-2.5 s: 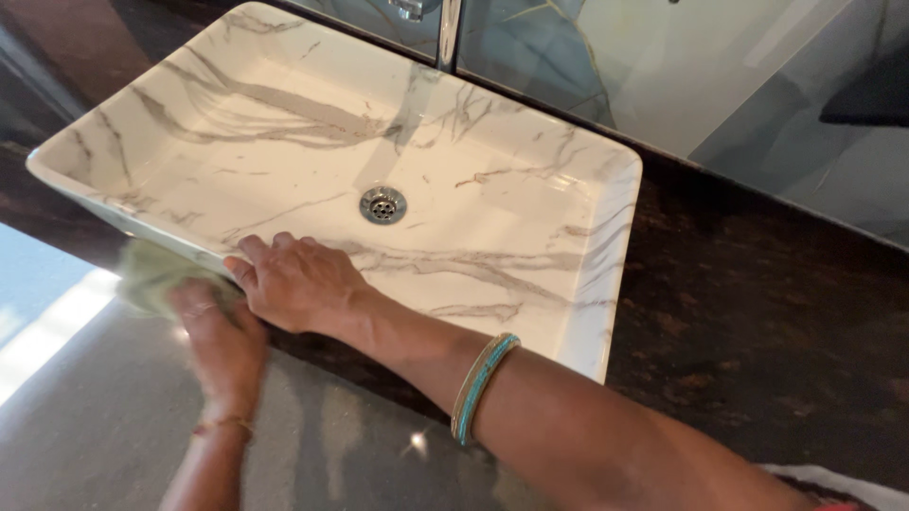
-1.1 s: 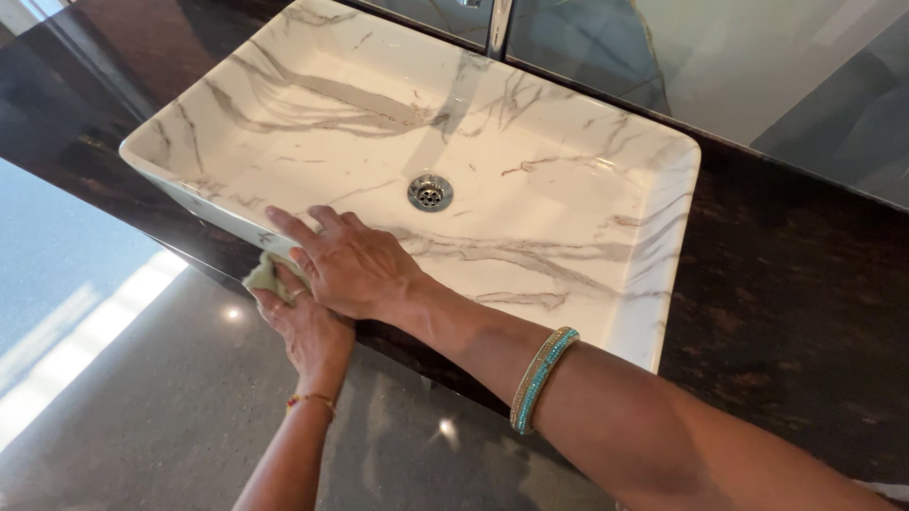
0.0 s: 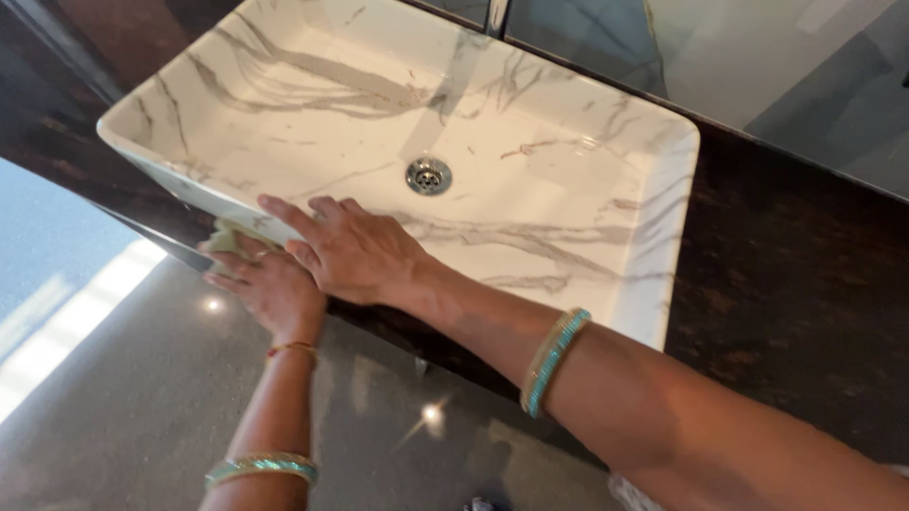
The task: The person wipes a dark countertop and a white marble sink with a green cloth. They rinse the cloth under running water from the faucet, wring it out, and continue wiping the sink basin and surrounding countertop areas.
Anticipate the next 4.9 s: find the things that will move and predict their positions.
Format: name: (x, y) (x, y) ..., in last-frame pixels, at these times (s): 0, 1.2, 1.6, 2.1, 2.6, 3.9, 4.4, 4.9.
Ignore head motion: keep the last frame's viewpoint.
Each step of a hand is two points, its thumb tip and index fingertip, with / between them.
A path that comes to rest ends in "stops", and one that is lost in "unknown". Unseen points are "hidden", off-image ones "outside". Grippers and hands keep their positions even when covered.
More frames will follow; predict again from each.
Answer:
green cloth: (227, 241) (241, 253) (324, 307) (329, 307) (333, 306) (362, 328) (436, 361) (338, 314)
left hand: (302, 248)/(235, 221) (311, 252)/(254, 226) (397, 310)/(339, 290) (488, 369)/(449, 333) (376, 313)/(329, 295) (407, 331)/(350, 314) (505, 366)/(446, 336) (387, 315)/(328, 297)
right hand: (289, 247)/(263, 199) (273, 251)/(258, 204) (250, 245)/(254, 203) (314, 323)/(303, 244) (436, 367)/(408, 306) (509, 366)/(465, 331) (486, 372)/(462, 312) (471, 367)/(448, 303)

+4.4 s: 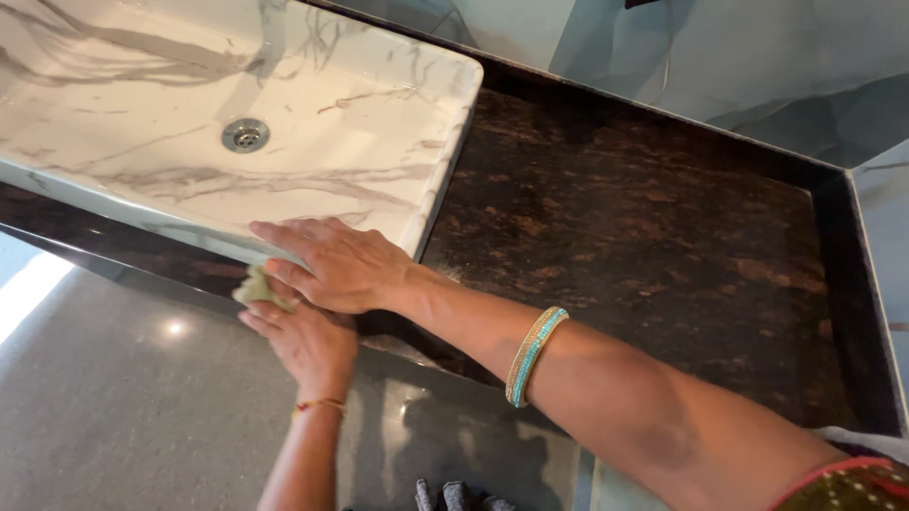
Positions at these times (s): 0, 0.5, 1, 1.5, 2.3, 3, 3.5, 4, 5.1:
green cloth: (260, 288) (158, 256) (3, 190) outside outside (36, 193) (6, 149) (34, 90) (18, 97)
left hand: (336, 290)/(269, 265) (213, 255)/(146, 241) (74, 197)/outside (22, 177)/outside outside outside outside outside/(4, 25) outside
right hand: (262, 268)/(248, 224) (254, 269)/(235, 218) (82, 191)/(57, 141) (78, 166)/(65, 131) (79, 156)/(77, 132) (62, 144)/(83, 137) (72, 156)/(96, 152) (69, 106)/(104, 80) (35, 117)/outside

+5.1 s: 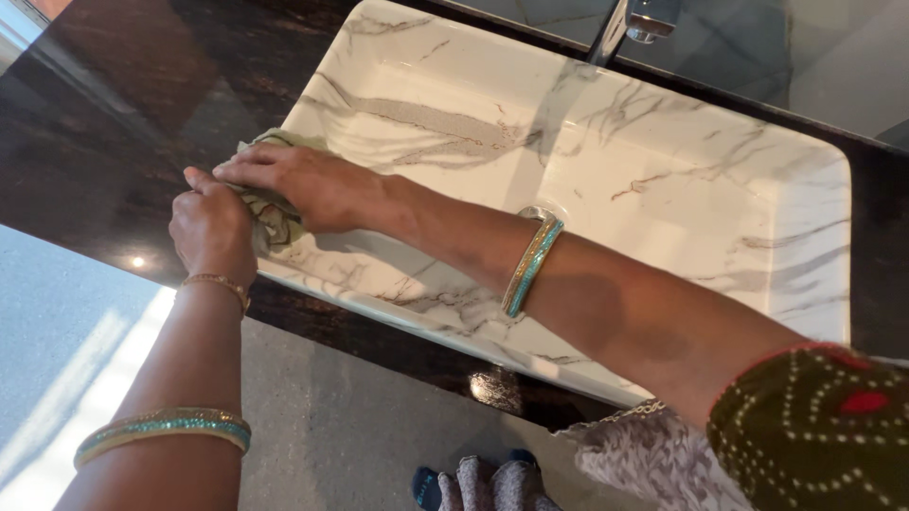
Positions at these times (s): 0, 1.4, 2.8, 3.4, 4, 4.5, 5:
green cloth: (273, 202) (295, 173) (294, 155) (288, 129) (319, 199) (361, 150) (416, 277)
left hand: (189, 167)/(213, 201) (150, 161)/(182, 207) (171, 163)/(160, 211) (191, 184)/(170, 203) (205, 176)/(202, 202) (202, 171)/(180, 184) (295, 189)/(273, 126)
right hand: (290, 223)/(213, 175) (292, 235)/(245, 203) (315, 185)/(252, 150) (295, 190)/(278, 116) (303, 248)/(298, 207) (330, 194)/(342, 145) (431, 340)/(407, 300)

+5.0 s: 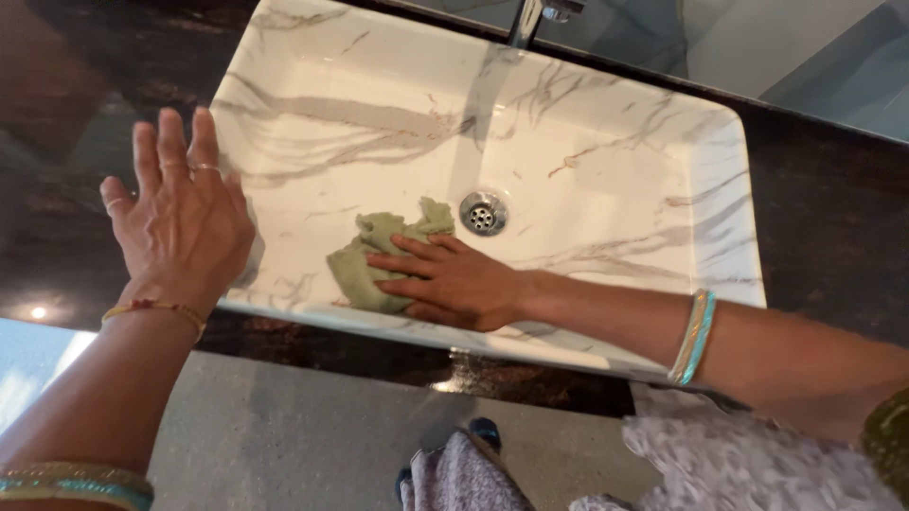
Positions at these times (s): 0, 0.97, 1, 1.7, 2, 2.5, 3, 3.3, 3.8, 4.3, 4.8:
green cloth: (381, 257) (337, 103) (334, 110) (277, 258) (286, 218) (322, 98) (295, 176) (309, 256) (362, 173) (316, 139) (303, 235)
left hand: (235, 180)/(197, 110) (236, 147)/(214, 92) (236, 147)/(214, 92) (243, 155)/(209, 84) (250, 152)/(210, 80) (234, 159)/(202, 86) (235, 151)/(209, 90) (251, 158)/(242, 98) (251, 156)/(234, 111) stops
right hand: (407, 316)/(374, 282) (304, 153)/(300, 113) (301, 157)/(295, 117) (289, 323)/(253, 301) (269, 279)/(246, 237) (286, 144)/(298, 96) (267, 245)/(258, 199) (332, 324)/(298, 291) (330, 238)/(330, 177) (269, 194)/(275, 137) (335, 324)/(281, 266)

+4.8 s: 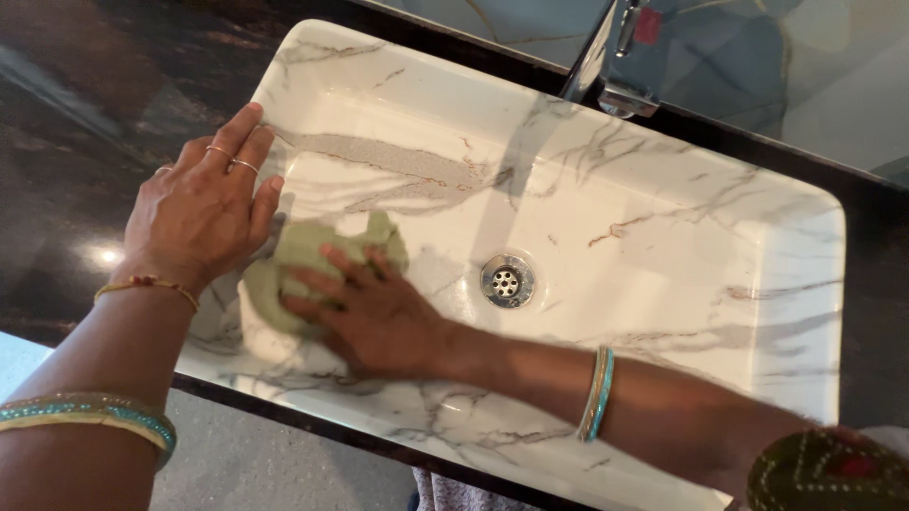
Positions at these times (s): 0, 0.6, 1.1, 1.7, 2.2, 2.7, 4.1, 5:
green cloth: (315, 270) (353, 129) (299, 288) (356, 103) (383, 123) (486, 164) (434, 314) (523, 306)
left hand: (272, 180)/(262, 131) (264, 181)/(267, 129) (272, 172)/(268, 121) (274, 183)/(285, 120) (268, 190)/(290, 129) (328, 234)/(324, 180) (417, 236)/(390, 189) (422, 276)/(419, 212)
right hand: (336, 372)/(287, 301) (313, 191)/(310, 138) (281, 352)/(262, 333) (319, 140)/(337, 94) (345, 160)/(355, 119) (448, 199)/(454, 156) (406, 374)/(385, 330) (510, 369)/(495, 316)

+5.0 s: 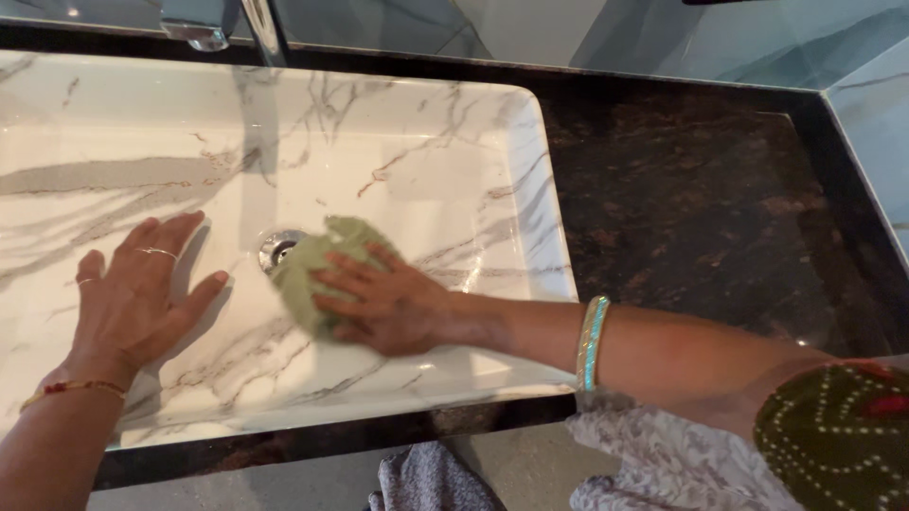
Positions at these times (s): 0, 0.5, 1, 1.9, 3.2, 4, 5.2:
green cloth: (330, 274) (356, 181) (299, 308) (341, 163) hidden (149, 314) (60, 412)
left hand: (223, 283)/(194, 221) (233, 299)/(214, 225) (210, 251)/(172, 200) (313, 211)/(273, 166) (267, 239)/(248, 214) (2, 320)/outside outside
right hand: (332, 335)/(311, 294) (323, 233)/(323, 191) (304, 371)/(275, 344) (328, 213)/(320, 168) (337, 338)/(368, 339) (93, 269)/(146, 278) (61, 445)/(40, 415)

